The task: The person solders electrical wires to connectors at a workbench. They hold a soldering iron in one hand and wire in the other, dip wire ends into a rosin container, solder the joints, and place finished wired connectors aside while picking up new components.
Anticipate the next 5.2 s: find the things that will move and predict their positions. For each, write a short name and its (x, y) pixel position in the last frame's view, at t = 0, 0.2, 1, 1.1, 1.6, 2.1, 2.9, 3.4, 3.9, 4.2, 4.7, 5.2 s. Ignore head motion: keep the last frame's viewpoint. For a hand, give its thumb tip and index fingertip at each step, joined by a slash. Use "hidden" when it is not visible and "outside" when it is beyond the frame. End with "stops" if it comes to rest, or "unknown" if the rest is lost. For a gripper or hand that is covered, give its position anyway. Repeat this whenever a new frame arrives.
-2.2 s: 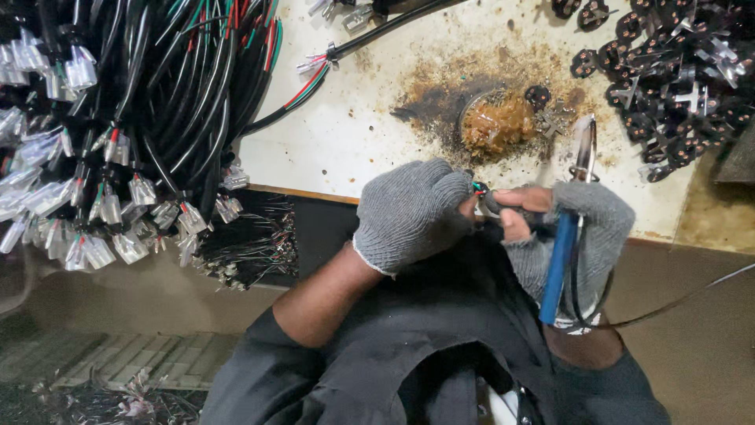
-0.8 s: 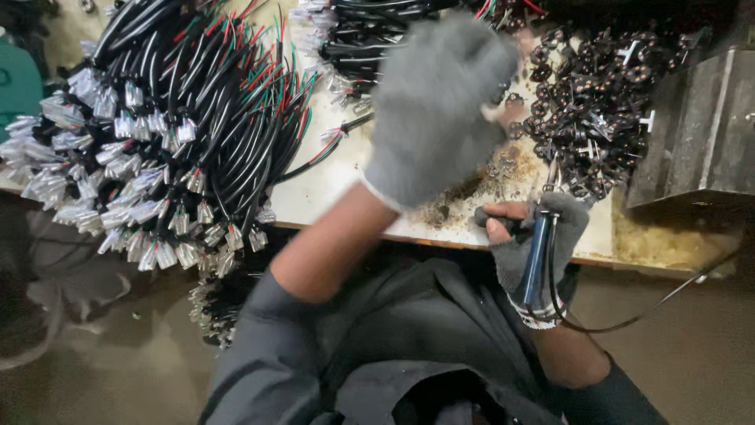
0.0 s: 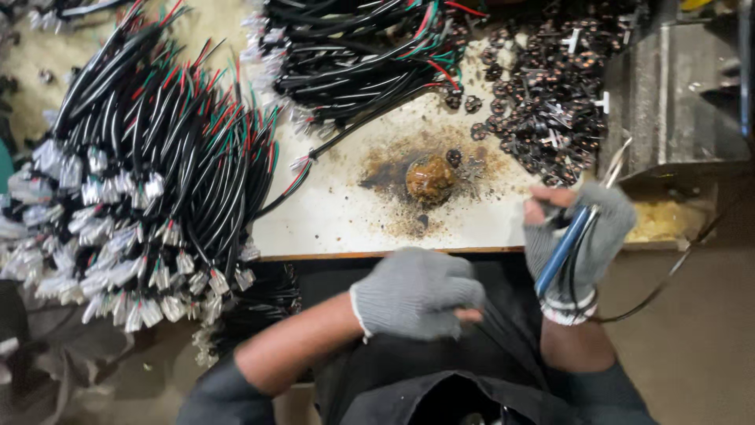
blue-handled soldering iron: (582, 221) (588, 183) (597, 217) (583, 212) (523, 258) (537, 254) (523, 272) (526, 284) (509, 261) (476, 256) (525, 247) (499, 293)
small round black connector: hidden hidden (528, 186) (528, 186) (450, 256) (440, 263) (452, 269) (452, 288) (412, 257) (403, 251) (384, 266) (401, 250)
left hand: (472, 328)/(471, 310) (448, 284)/(447, 271) (446, 267)/(434, 264) (447, 270)/(433, 269) (447, 271)/(449, 236) (443, 286)/(449, 253) (440, 293)/(450, 258) (440, 300)/(438, 279) (415, 270)/(413, 258) (409, 260)/(408, 251) (401, 274)/(398, 269) (413, 260)/(407, 249)
right hand: (519, 201)/(572, 190) (532, 185)/(570, 164) (530, 207)/(580, 189) (527, 207)/(569, 189) (474, 266)/(511, 237) (481, 255)/(503, 239) (465, 277)/(474, 262) (466, 295)/(474, 281) (458, 266)/(487, 250) (451, 251)/(447, 236) (479, 239)/(516, 232) (466, 301)/(475, 273)

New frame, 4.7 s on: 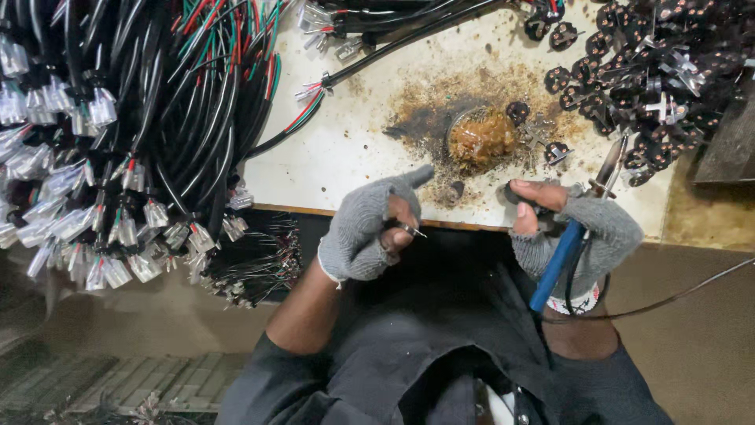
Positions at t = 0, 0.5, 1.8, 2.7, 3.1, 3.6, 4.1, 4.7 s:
blue-handled soldering iron: (578, 224) (527, 267) (510, 274) (548, 228) (537, 208) (530, 210) (521, 212) (611, 261)
small round black connector: (405, 227) (427, 209) (455, 197) (471, 203) (465, 193) (471, 200) stops
black cable with colored wires: hidden hidden hidden hidden hidden hidden (197, 112) (444, 246)
left hand: (421, 235)/(417, 229) (437, 218)/(433, 207) (447, 213)/(458, 188) (460, 237)/(455, 229) (458, 240)/(460, 221) (354, 174)/(348, 167) (158, 158)/(148, 172) (413, 264)/(399, 261)
right hand: (519, 203)/(572, 206) (486, 269)/(503, 240) (473, 273)/(498, 268) (518, 224)/(518, 218) (478, 193)/(504, 204) (466, 207)/(496, 197) (462, 203)/(505, 189) (492, 268)/(517, 247)

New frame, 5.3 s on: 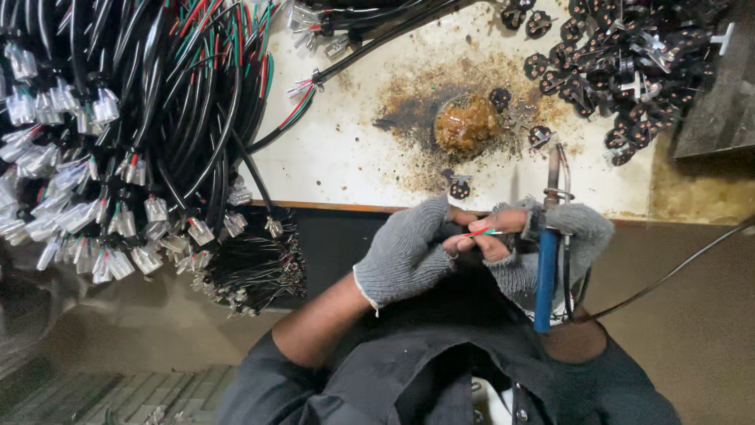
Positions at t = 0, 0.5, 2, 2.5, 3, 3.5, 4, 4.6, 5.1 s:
blue-handled soldering iron: (550, 236) (534, 245) (517, 213) (502, 219) (523, 259) (520, 276) (518, 276) (514, 273) (527, 274)
black cable with colored wires: (446, 238) (415, 232) (387, 156) (393, 215) (433, 219) (437, 224) (440, 227) stops
left hand: (467, 245)/(465, 220) (452, 233)/(436, 233) (428, 148)/(414, 143) (426, 217)/(417, 209) (444, 232)/(439, 210) (444, 235)/(436, 216) (448, 236)/(436, 219) stops
right hand: (474, 236)/(477, 233) (462, 239)/(471, 238) (454, 214)/(495, 194) (451, 216)/(471, 196) (492, 260)/(499, 233) (493, 264)/(490, 249) (494, 263)/(490, 247) (493, 257)/(493, 243) (496, 265)/(497, 246)

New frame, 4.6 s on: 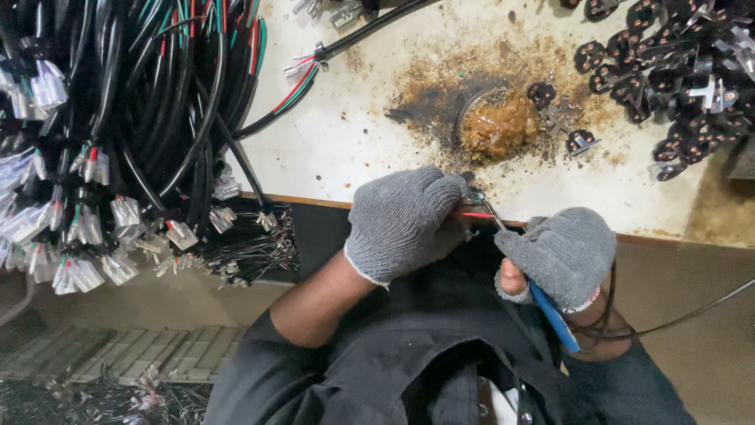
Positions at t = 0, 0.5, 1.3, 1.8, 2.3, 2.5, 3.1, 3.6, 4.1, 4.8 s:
blue-handled soldering iron: (525, 272) (540, 275) (547, 273) (586, 229) (552, 280) (548, 279) (610, 238) (555, 216) (560, 219) (559, 223)
right hand: (504, 253)/(504, 237) (508, 263)/(510, 242) (516, 257)/(522, 239) (525, 252)/(528, 235) (523, 261)/(523, 241) (518, 258)/(518, 240) (558, 236)/(610, 194) (490, 205)/(525, 192) (490, 209)/(550, 197) (488, 214)/(559, 207)

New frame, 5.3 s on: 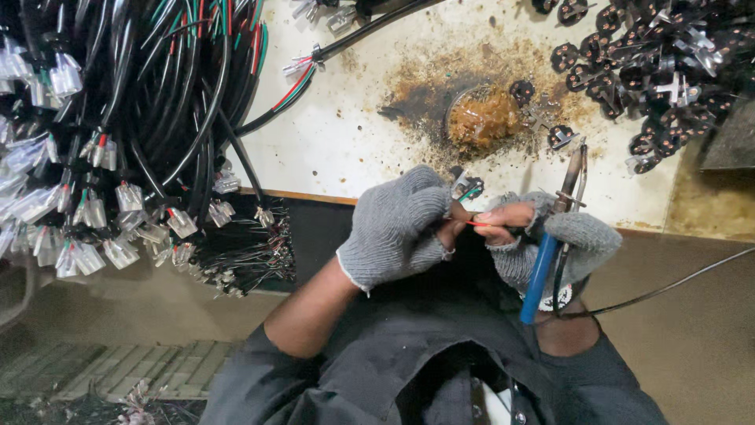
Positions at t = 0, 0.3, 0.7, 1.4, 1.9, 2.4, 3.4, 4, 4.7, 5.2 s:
blue-handled soldering iron: (552, 234) (547, 229) (550, 227) (580, 203) (582, 202) (594, 185) (496, 207) (506, 216) (522, 248) (520, 278)
small round black connector: (471, 187) (469, 184) (474, 188) (440, 95) (439, 97) (442, 91) (458, 193) (458, 194) (458, 195) (459, 201)
black cable with colored wires: (458, 221) (455, 219) (459, 220) (405, 131) (405, 131) (413, 121) (422, 206) (425, 206) (437, 208) (446, 216)
left hand: (457, 229)/(454, 217) (457, 239)/(453, 212) (461, 239)/(457, 220) (437, 137)/(420, 124) (437, 136)/(422, 126) (447, 119)/(432, 113) (438, 215)/(427, 203) (449, 201)/(437, 196) (447, 209)/(438, 204) (449, 231)/(444, 209)
right hand: (502, 224)/(493, 224) (480, 222)/(489, 221) (487, 222)/(547, 210) (509, 199)/(575, 189) (509, 197)/(580, 187) (524, 172)/(597, 165) (459, 200)/(460, 179) (455, 210)/(469, 184) (480, 257)/(499, 222) (479, 265)/(485, 252)

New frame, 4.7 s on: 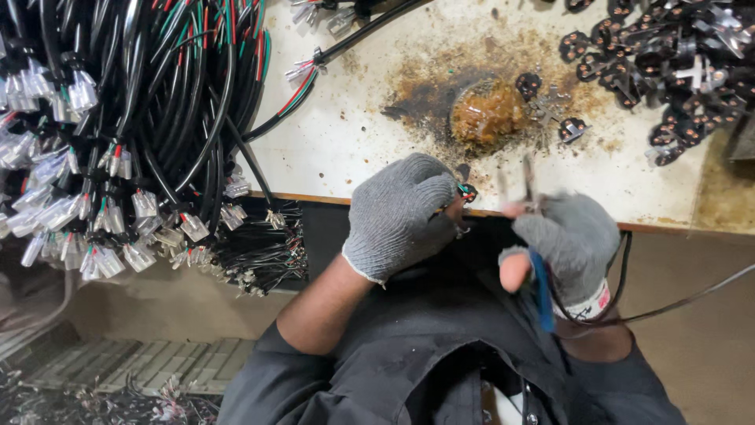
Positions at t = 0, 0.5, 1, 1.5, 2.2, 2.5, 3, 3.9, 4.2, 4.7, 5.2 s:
blue-handled soldering iron: (537, 246) (535, 277) (525, 282) (538, 281) (532, 282) (541, 278) (572, 243) (565, 230) (533, 221) (572, 209) (555, 210)
small round black connector: (467, 192) (475, 207) (475, 207) (478, 203) (478, 205) (478, 203) (472, 193) (481, 193) (476, 187) (476, 170) outside
black cable with colored wires: (448, 207) (460, 218) (460, 220) (462, 217) (464, 218) (464, 216) (460, 205) (469, 205) (468, 199) (406, 199) (427, 2)
left hand: (459, 207)/(449, 202) (461, 229)/(455, 207) (464, 224)/(457, 204) (460, 231)/(452, 212) (465, 222)/(459, 202) (464, 232)/(455, 206) (461, 207)/(455, 196) (466, 203)/(458, 198) (464, 202)/(458, 194) (378, 223)/(385, 203) outside
right hand: (493, 255)/(513, 220) (493, 264)/(499, 251) (502, 271)/(502, 260) (517, 270)/(511, 248) (503, 264)/(503, 246) (509, 268)/(515, 251) (528, 250)/(530, 230) (497, 206)/(551, 203) (485, 203)/(498, 195) (499, 192)/(547, 176) (498, 197)/(534, 181)

